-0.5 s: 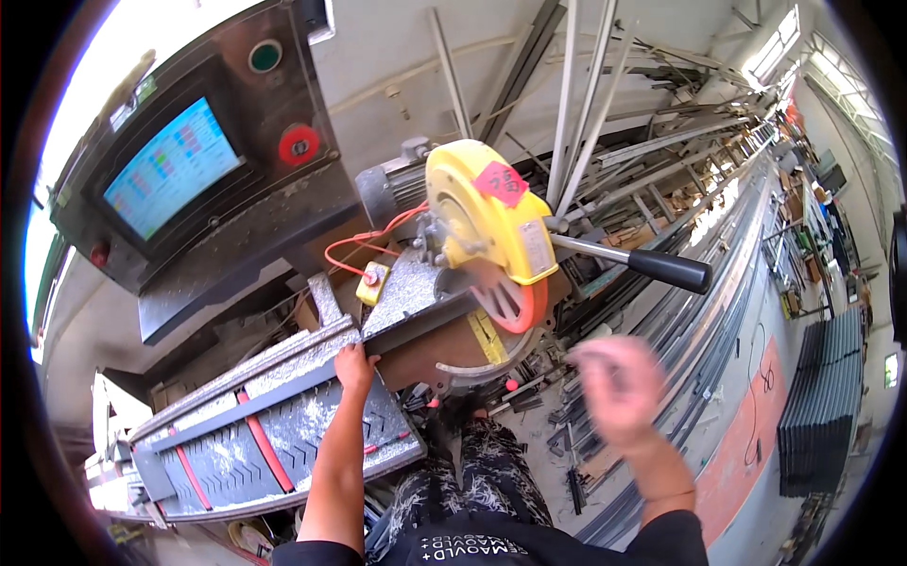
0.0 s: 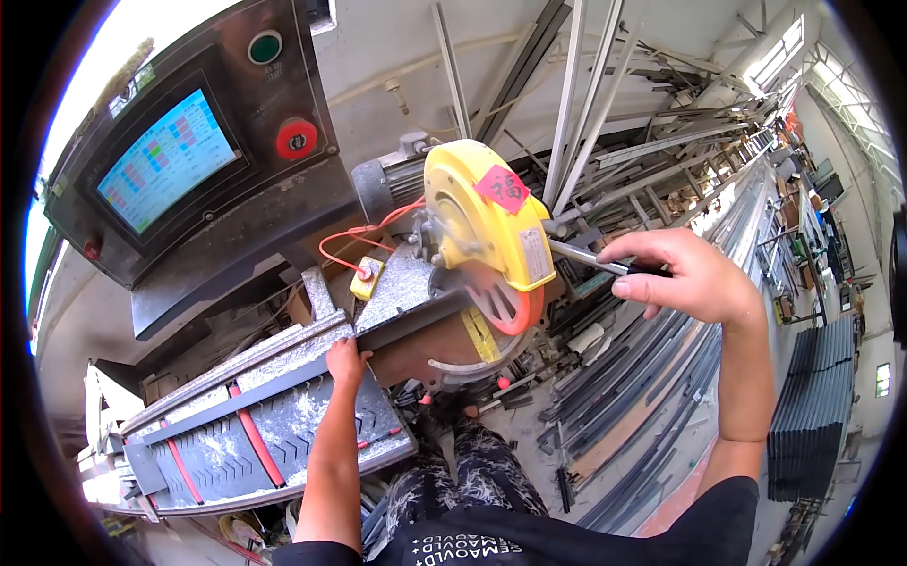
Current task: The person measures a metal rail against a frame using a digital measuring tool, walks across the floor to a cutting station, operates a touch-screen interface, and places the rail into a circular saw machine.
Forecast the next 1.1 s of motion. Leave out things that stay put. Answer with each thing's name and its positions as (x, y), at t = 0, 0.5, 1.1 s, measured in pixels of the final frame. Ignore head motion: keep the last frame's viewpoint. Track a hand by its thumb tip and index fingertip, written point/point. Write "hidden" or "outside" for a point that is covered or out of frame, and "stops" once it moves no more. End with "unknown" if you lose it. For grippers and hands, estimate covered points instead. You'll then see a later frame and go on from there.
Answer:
yellow circular saw head: (489, 222) (477, 226) (451, 236)
right hand: (622, 287)/(611, 268) (496, 184)/(502, 164) (489, 197)/(486, 197)

